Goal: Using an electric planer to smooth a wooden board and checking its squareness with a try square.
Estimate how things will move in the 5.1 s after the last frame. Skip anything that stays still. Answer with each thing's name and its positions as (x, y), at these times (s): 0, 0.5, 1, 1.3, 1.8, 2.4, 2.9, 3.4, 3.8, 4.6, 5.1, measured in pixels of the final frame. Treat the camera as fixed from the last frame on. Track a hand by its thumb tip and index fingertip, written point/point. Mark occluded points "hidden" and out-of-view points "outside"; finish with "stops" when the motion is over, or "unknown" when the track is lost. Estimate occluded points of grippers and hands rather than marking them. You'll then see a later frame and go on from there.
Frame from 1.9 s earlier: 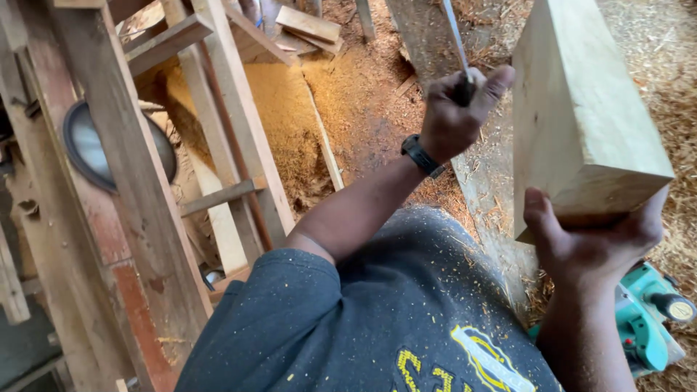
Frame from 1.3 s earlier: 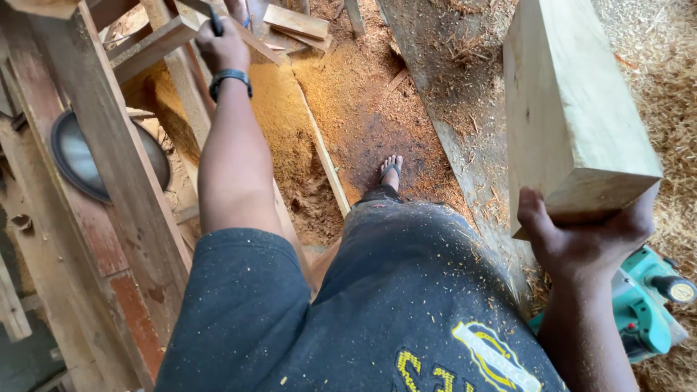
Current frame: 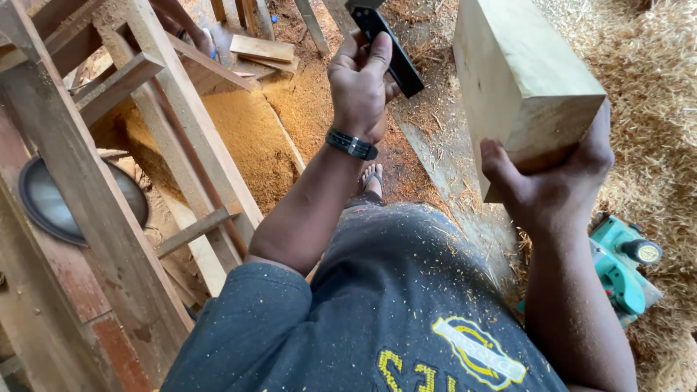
pale wooden board: (521, 76) (527, 79) (531, 72) (523, 81) (517, 99) (490, 126) (491, 143) stops
try square with black handle: (379, 35) (453, 40) (541, 86) (537, 100) (502, 1) (358, 49) (339, 196) (339, 192) (345, 193) (329, 187) (324, 182)
teal electric planer: (619, 270) (619, 270) (619, 270) (619, 270) (619, 270) (619, 270) (619, 270) (579, 292) (513, 248) (489, 148) (489, 77)
left hand: (384, 37)/(383, 35) (458, 80)/(453, 73) (493, 132)/(489, 119) (473, 135)/(483, 121) (463, 27)/(465, 28) (358, 75)/(352, 72) (350, 201)/(338, 205) (348, 199)/(338, 201) (355, 201)/(340, 195) (338, 194)/(329, 200) (334, 189)/(324, 197)
right hand: (495, 140)/(554, 94) (491, 141)/(554, 91) (491, 164)/(559, 107) (479, 189)/(557, 129) (469, 217)/(550, 165) (477, 237)/(513, 210) (635, 309)/(630, 314) (612, 361)/(577, 339) (531, 307)/(511, 315) (521, 195)/(502, 214) (513, 84)/(494, 121)

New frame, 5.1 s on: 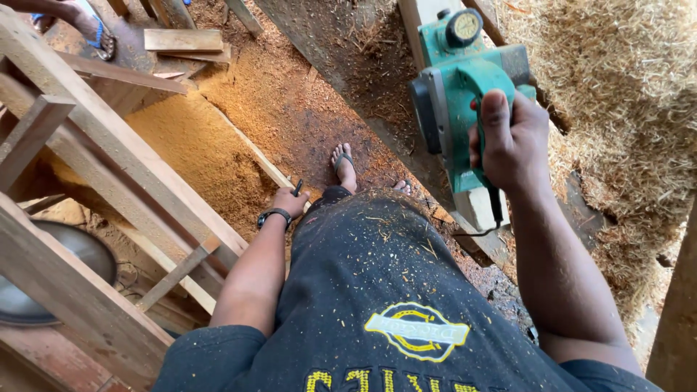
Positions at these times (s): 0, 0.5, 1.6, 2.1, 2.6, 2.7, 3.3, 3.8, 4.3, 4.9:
try square with black handle: (297, 188) (293, 196) (322, 182) (310, 186) (308, 182) (306, 182) (300, 179) (285, 175) (235, 138) (293, 45)
teal electric planer: (473, 103) (440, 41) (515, 261) (508, 229) (493, 172) (490, 155) (459, 53) (439, 27) (612, 218) (587, 239)
left hand: (311, 194)/(302, 203) (304, 199)/(297, 210) (332, 191)/(322, 191) (321, 194)/(310, 199) (319, 189)/(310, 192) (317, 188)/(307, 191) (311, 184)/(302, 193) (296, 184)/(291, 186) (258, 145)/(244, 136) (320, 83)/(314, 80)
right hand: (492, 91)/(473, 125) outside/(459, 29) (543, 312)/(519, 309) (535, 276)/(512, 268) (522, 198)/(499, 206) (521, 175)/(501, 191) (493, 24)/(471, 58) outside/(467, 27) (613, 231)/(614, 247) (587, 242)/(587, 249)

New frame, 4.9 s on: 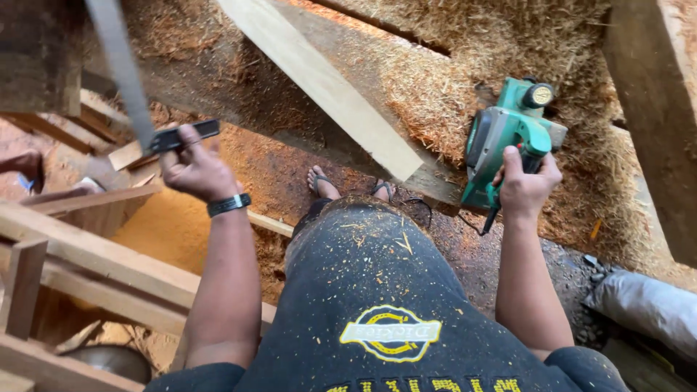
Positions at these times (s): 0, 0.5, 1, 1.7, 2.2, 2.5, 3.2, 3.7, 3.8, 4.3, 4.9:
pale wooden board: (316, 78) (331, 100) (280, 109) (279, 106) (266, 90) (253, 79) (257, 91) (267, 98) (272, 100) (277, 102) (267, 76)
try square with black handle: (139, 109) (280, 86) (257, 29) (230, 48) (226, 16) (223, 4) (252, 20) (265, 81) (266, 85) (269, 89) (55, 141)
left hand: (183, 128)/(180, 128) (276, 122)/(271, 121) (240, 73)/(249, 67) (240, 65)/(245, 62) (231, 25)/(230, 11) (230, 13)/(229, 4) (230, 69)/(235, 63) (240, 143)/(244, 130) (241, 148)/(245, 134) (245, 149)/(247, 133) (82, 144)/(84, 150)
right hand: (510, 146)/(515, 153) (384, 173)/(403, 146) (311, 191)/(333, 123) (295, 186)/(318, 115) (295, 191)/(323, 116) (284, 189)/(313, 115) (268, 181)/(291, 113) (259, 178)/(282, 108) (260, 180)/(286, 111) (265, 180)/(287, 118) (245, 150)/(285, 126)

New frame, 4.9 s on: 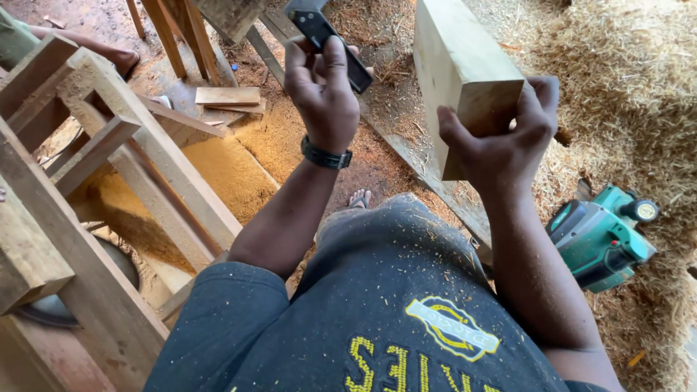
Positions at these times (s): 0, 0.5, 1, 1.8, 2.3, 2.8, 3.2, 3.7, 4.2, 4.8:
pale wooden board: (463, 71) (471, 111) (462, 119) (495, 141) stops
try square with black handle: (318, 30) (375, 66) (434, 87) (414, 75) (404, 70) (405, 72) (406, 69) (405, 67) (403, 60) (402, 58)
teal electric planer: (599, 237) (599, 237) (599, 237) (599, 237) (583, 255) (515, 206) (516, 172) (523, 118) (536, 46) (527, 26)
left hand: (334, 43)/(327, 49) (416, 80)/(392, 100) (485, 126)/(456, 88) (447, 107)/(425, 117) (420, 89)/(396, 86) stops
right hand: (445, 110)/(490, 108) (495, 202)/(530, 170) (469, 222)/(507, 209) (626, 280)/(629, 279) (635, 277)/(585, 281) (535, 239)/(511, 256) (539, 200)/(515, 218) (551, 134)/(524, 157) (574, 35)/(543, 77) outside/(566, 6)

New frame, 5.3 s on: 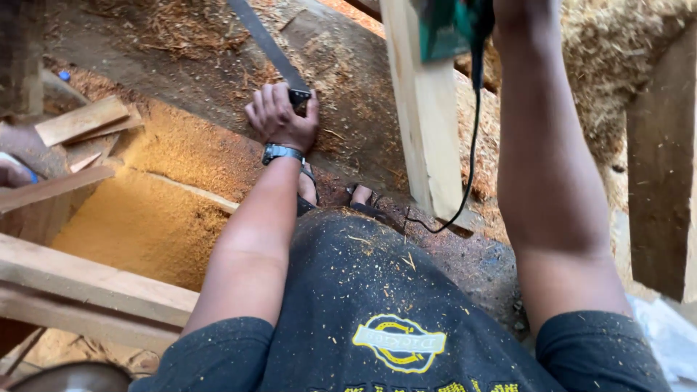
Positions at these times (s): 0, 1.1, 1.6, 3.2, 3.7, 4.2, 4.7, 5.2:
pale wooden board: (423, 103) (423, 103) (450, 138) (464, 95) (461, 72) (472, 76) (477, 64) (461, 106)
try square with black handle: (280, 62) (199, 121) (431, 121) outside outside outside (416, 89) (333, 111)
teal electric planer: (449, 24) (546, 193) stops
left hand: (312, 95)/(289, 91) (232, 140)/(215, 140) (413, 156)/(413, 147) outside unknown
right hand: outside/(498, 4) (454, 232)/(504, 200) (429, 218)/(482, 197) (435, 191)/(492, 163) (433, 182)/(497, 149) (452, 165)/(509, 140) (461, 148)/(524, 138) (448, 187)/(499, 159)

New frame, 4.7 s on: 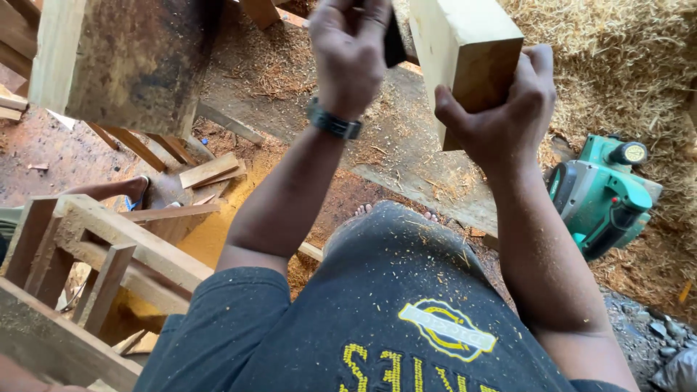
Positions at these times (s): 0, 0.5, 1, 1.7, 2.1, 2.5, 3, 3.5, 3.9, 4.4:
pale wooden board: (463, 44) (464, 86) (451, 124) stops
try square with black handle: (392, 38) (339, 60) (368, 106) (370, 107) (371, 112) (373, 112) (373, 111) (371, 106) (369, 102) (365, 100)
teal electric planer: (601, 198) (601, 198) (601, 198) (542, 233) (494, 215) (487, 196) (482, 180) (471, 133) (462, 91) (438, 62)
left hand: outside (315, 23)/(312, 21) (370, 124)/(362, 127) (375, 126)/(363, 115) stops
right hand: (443, 90)/(496, 77) (447, 141)/(492, 114) (530, 203)/(562, 196) (587, 266)/(555, 266) (516, 246)/(500, 253) (506, 224)/(493, 231) (499, 202)/(487, 212) (483, 136)/(474, 156) (470, 66)/(460, 93) outside/(451, 36)

